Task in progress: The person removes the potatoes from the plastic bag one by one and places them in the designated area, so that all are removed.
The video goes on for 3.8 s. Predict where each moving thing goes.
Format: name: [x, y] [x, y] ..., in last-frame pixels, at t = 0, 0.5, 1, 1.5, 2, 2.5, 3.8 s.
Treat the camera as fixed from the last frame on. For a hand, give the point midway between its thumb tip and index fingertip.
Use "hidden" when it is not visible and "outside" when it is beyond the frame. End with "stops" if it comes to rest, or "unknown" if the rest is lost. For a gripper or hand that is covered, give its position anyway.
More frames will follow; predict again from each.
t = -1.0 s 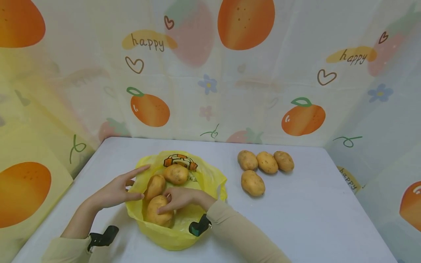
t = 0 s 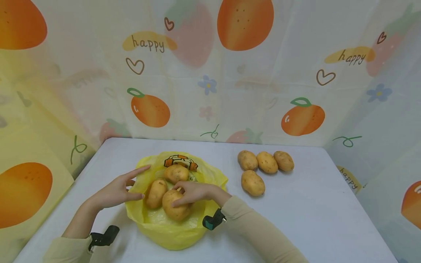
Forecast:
large yellow-brown potato: [176, 205] [181, 198] [189, 189] [198, 181] [212, 177] [230, 176] [268, 175]
right hand: [169, 198] [175, 190] [183, 182] [192, 174] [206, 170] [226, 168] [267, 168]

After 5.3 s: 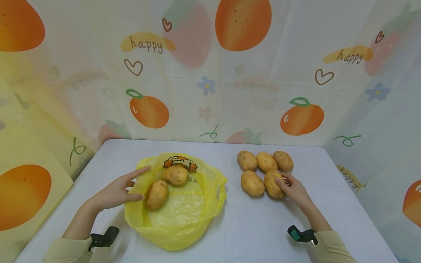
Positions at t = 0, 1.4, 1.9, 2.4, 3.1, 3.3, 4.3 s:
right hand: [272, 177] [272, 175] [273, 175] [274, 171] [270, 165] [265, 163] [237, 158]

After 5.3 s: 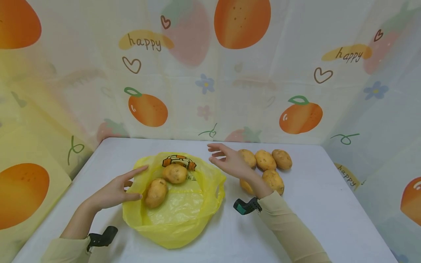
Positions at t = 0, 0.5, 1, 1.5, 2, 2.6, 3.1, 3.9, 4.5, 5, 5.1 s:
right hand: [205, 152] [190, 154] [178, 160] [169, 165] [159, 174] [154, 183] [155, 188] [156, 190] [157, 193] [158, 191] [159, 189]

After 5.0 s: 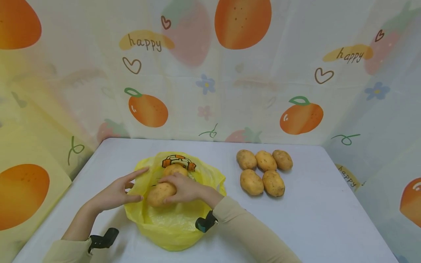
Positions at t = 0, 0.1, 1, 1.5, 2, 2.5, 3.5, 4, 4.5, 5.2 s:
oblong yellow-brown potato: [161, 194] [162, 193] [175, 185] [185, 179] [202, 177] [220, 175] [245, 190] [253, 200] [258, 208] [260, 208]
right hand: [158, 192] [159, 190] [171, 182] [184, 176] [200, 174] [217, 174] [243, 187] [250, 197] [254, 204] [257, 204]

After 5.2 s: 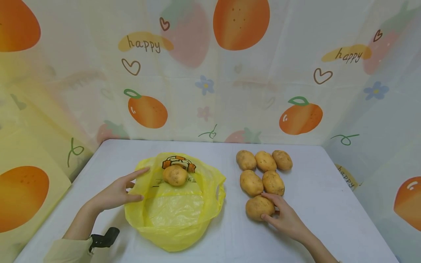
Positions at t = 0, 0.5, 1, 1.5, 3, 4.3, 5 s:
right hand: [257, 204] [258, 202] [259, 203] [258, 204] [260, 199] [224, 173] [198, 163]

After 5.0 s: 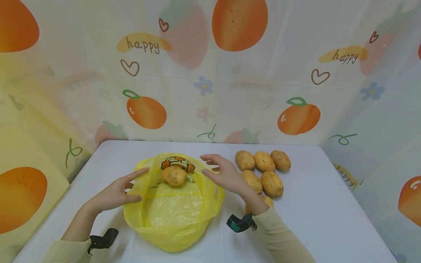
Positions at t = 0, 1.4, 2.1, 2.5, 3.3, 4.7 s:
small oval yellow potato: [174, 175] [174, 175] [174, 175] [172, 175] [174, 176] [184, 172]
right hand: [197, 164] [172, 167] [173, 172] [171, 173] [174, 173] [185, 171]

